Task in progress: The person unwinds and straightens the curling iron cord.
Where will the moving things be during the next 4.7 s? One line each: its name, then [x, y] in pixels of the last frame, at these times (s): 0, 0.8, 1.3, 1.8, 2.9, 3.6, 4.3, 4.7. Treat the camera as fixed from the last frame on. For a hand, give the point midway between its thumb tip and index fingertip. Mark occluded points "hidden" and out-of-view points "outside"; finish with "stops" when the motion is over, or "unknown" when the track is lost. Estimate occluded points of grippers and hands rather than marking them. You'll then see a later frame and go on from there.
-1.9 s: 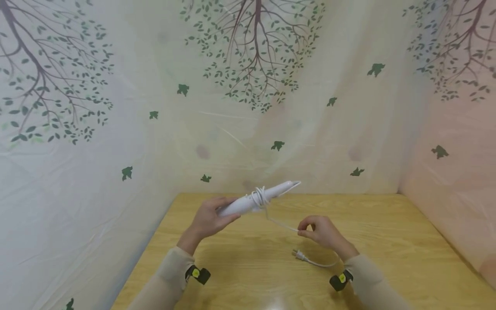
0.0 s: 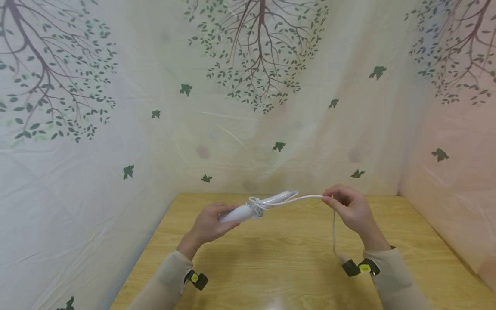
white curling iron with cord: [254, 208] [259, 216] [260, 216] [252, 205] [256, 202] [262, 197] [265, 194] [267, 194]
left hand: [240, 216] [243, 223] [243, 223] [237, 215] [241, 212] [247, 206] [249, 203] [251, 202]
right hand: [325, 199] [335, 185] [339, 192] [335, 210] [303, 215] [274, 221] [256, 226] [249, 229]

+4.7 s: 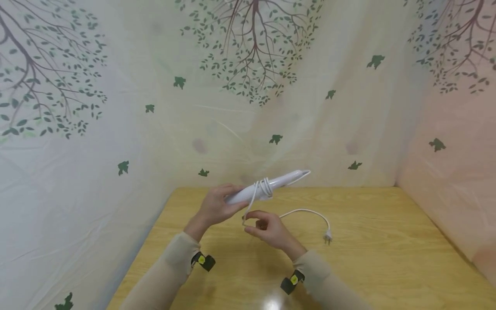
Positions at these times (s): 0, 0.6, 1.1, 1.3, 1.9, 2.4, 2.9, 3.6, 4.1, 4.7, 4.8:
white curling iron with cord: [263, 188] [261, 190] [253, 190] [252, 192] [257, 203] [257, 205] [256, 204] [252, 198] [249, 197] stops
left hand: [248, 197] [246, 198] [240, 199] [239, 201] [242, 210] [241, 213] [239, 212] [236, 207] [234, 205] stops
right hand: [245, 223] [246, 227] [262, 220] [273, 211] [291, 190] [299, 182] [305, 199] [302, 218] [301, 230] [307, 237] [308, 235]

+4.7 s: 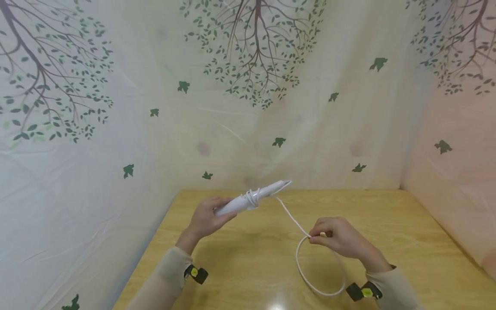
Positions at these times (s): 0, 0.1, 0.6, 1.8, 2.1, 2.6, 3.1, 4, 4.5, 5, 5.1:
white curling iron with cord: [250, 199] [250, 199] [252, 205] [255, 213] [255, 213] [254, 215] [253, 210] [252, 209] [252, 207] stops
left hand: [236, 208] [236, 209] [237, 215] [240, 221] [240, 221] [239, 221] [237, 219] [238, 217] stops
right hand: [310, 240] [312, 238] [319, 213] [334, 176] [340, 175] [343, 179] [337, 203] [327, 218] [322, 211] [303, 208] [298, 210]

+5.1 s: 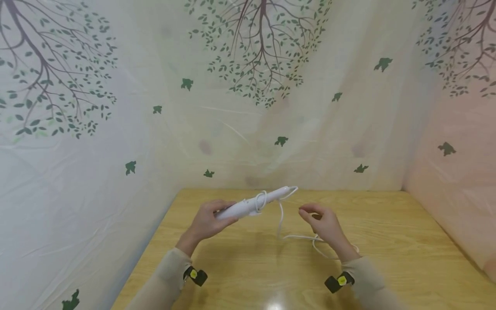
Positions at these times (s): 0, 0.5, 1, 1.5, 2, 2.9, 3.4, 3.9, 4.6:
white curling iron with cord: [253, 203] [253, 203] [254, 204] [254, 204] [253, 204] [253, 206] [254, 209] [256, 214] [259, 220]
left hand: [238, 212] [238, 212] [240, 213] [239, 213] [239, 213] [240, 215] [240, 218] [242, 222] [244, 226]
right hand: [300, 210] [286, 215] [281, 219] [283, 224] [285, 235] [292, 231] [305, 201] [319, 180] [324, 180]

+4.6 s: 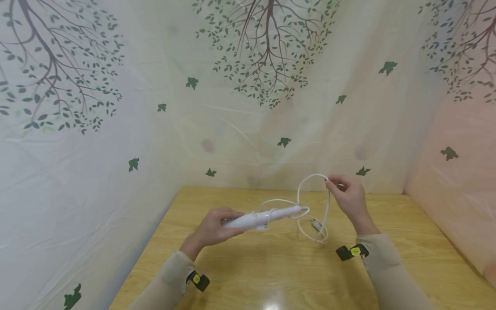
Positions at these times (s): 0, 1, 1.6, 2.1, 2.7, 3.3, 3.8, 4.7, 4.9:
white curling iron with cord: [261, 219] [260, 213] [256, 203] [254, 200] [252, 200] [253, 204] [256, 212] [258, 225] [257, 221]
left hand: [246, 224] [244, 219] [242, 212] [240, 209] [239, 210] [239, 213] [241, 220] [243, 229] [242, 227]
right hand: [327, 181] [316, 212] [305, 231] [300, 245] [303, 241] [319, 215] [326, 203] [342, 187] [339, 190]

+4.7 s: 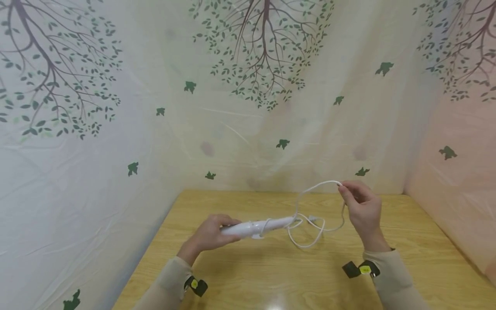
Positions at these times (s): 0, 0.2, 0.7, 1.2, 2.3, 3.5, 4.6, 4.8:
white curling iron with cord: [257, 227] [256, 223] [254, 219] [253, 212] [256, 211] [252, 206] [252, 214] [252, 218]
left hand: [242, 231] [241, 229] [240, 226] [239, 220] [242, 219] [238, 216] [238, 222] [238, 225]
right hand: [340, 187] [338, 191] [337, 197] [314, 206] [284, 219] [290, 229] [318, 218] [324, 209]

